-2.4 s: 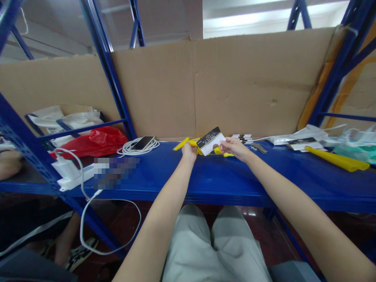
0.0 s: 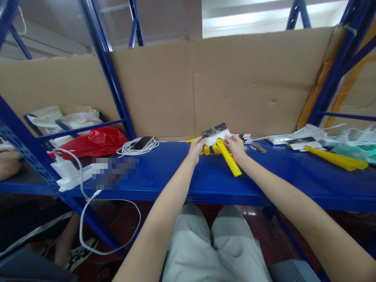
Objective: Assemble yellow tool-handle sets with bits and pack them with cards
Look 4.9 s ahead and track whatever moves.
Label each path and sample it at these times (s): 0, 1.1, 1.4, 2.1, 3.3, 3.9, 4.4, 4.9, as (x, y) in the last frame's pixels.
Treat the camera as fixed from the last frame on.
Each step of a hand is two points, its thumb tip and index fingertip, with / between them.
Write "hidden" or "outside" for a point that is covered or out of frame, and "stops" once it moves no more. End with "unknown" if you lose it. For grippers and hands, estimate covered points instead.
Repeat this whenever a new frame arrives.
yellow T-shaped scraper handle: (228, 157) (232, 159) (231, 160) (220, 161) (226, 163) (227, 157) (236, 146) (283, 142)
black and white packaging card: (216, 135) (216, 141) (218, 139) (213, 140) (211, 144) (220, 130) (235, 120) (278, 119)
left hand: (207, 138)/(206, 136) (207, 141)/(204, 139) (211, 140)/(208, 139) (205, 142)/(207, 142) (205, 141)/(205, 142) (205, 135)/(206, 140) (209, 145)/(210, 144) (209, 145)/(211, 144)
right hand: (223, 133)/(226, 137) (222, 140)/(224, 140) (225, 139)/(227, 139) (221, 143)/(222, 142) (213, 151)/(209, 151) (218, 146)/(215, 141) (229, 135)/(228, 130) (273, 132)/(273, 127)

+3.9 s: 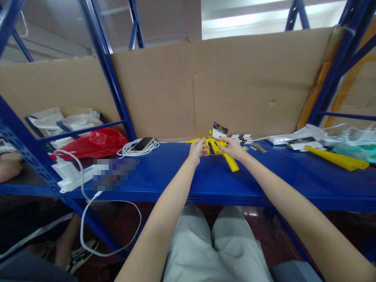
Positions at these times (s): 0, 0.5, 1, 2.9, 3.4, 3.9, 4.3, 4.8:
yellow T-shaped scraper handle: (227, 157) (236, 146) (283, 142) (321, 153) (324, 154) (328, 156) stops
black and white packaging card: (220, 131) (234, 121) (278, 119) (306, 140) stops
left hand: (205, 136)/(206, 140) (209, 145)/(210, 144) (209, 146)/(211, 144) (212, 148)/(214, 147) (213, 148)/(213, 148) (208, 147)/(210, 147) (200, 150)/(195, 146) (196, 151)/(191, 147)
right hand: (219, 147)/(215, 141) (229, 136)/(228, 130) (273, 132)/(273, 127) (306, 151)/(305, 150) unknown

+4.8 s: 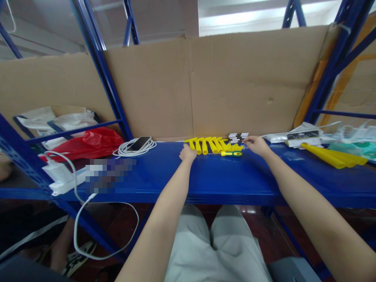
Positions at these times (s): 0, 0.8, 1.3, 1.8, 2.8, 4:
yellow T-shaped scraper handle: (192, 145) (191, 145) (201, 139) (224, 143) (205, 155) (197, 158)
left hand: (194, 150)/(189, 146) (192, 145)/(188, 145) (199, 143)/(198, 140) (211, 149)/(212, 144) (213, 153)/(216, 148) (208, 154)/(209, 149)
right hand: (246, 142)/(241, 143) (243, 143)/(238, 144) (240, 142)/(236, 141) (242, 133)/(239, 133) (223, 149)/(217, 148) unknown

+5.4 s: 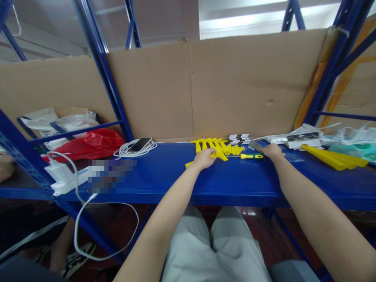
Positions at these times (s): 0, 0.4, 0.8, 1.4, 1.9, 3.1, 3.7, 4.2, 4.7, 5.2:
metal scraper blade: (257, 146) (254, 134) (222, 143) (221, 147) (221, 148) (227, 153) (222, 148) stops
left hand: (215, 157)/(216, 153) (215, 157)/(216, 152) (214, 155)/(215, 149) (212, 154)/(214, 147) (214, 154)/(217, 147) (222, 157)/(229, 152) (216, 154)/(222, 148) stops
right hand: (257, 148)/(262, 150) (257, 139)/(256, 141) (230, 146)/(231, 148) (225, 152)/(226, 155) (224, 152)/(224, 154) (226, 148)/(226, 149) (236, 142)/(233, 144) (235, 152)/(237, 150) (242, 148)/(243, 146) (235, 139)/(237, 141)

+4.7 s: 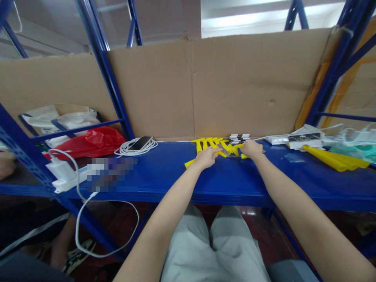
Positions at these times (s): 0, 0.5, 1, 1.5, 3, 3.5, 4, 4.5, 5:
metal scraper blade: (223, 150) (223, 150) (223, 150) (224, 152) (227, 153) (225, 150) (226, 150) (227, 154) (228, 158)
small yellow clamp plate: (240, 146) (237, 139) (234, 145) (231, 146) (226, 154) (224, 151) (224, 153) (226, 156) (226, 159)
right hand: (243, 148)/(244, 146) (236, 139)/(238, 140) (230, 143)/(231, 141) (228, 144)/(229, 142) (221, 148)/(225, 149) (225, 145)/(227, 146) (228, 145)/(228, 146) (249, 152)/(243, 150) (244, 151)/(243, 151)

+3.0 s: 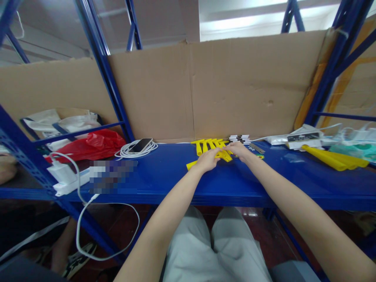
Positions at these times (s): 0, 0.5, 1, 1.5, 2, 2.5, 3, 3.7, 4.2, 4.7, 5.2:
right hand: (221, 149)/(225, 150) (225, 146)/(227, 147) (228, 146)/(227, 147) (248, 152)/(243, 150) (244, 151)/(242, 151) (242, 153)/(244, 153) (244, 152)/(243, 152) (225, 151)/(224, 154) (225, 151)/(223, 153) (224, 150)/(222, 152) (224, 147)/(223, 144)

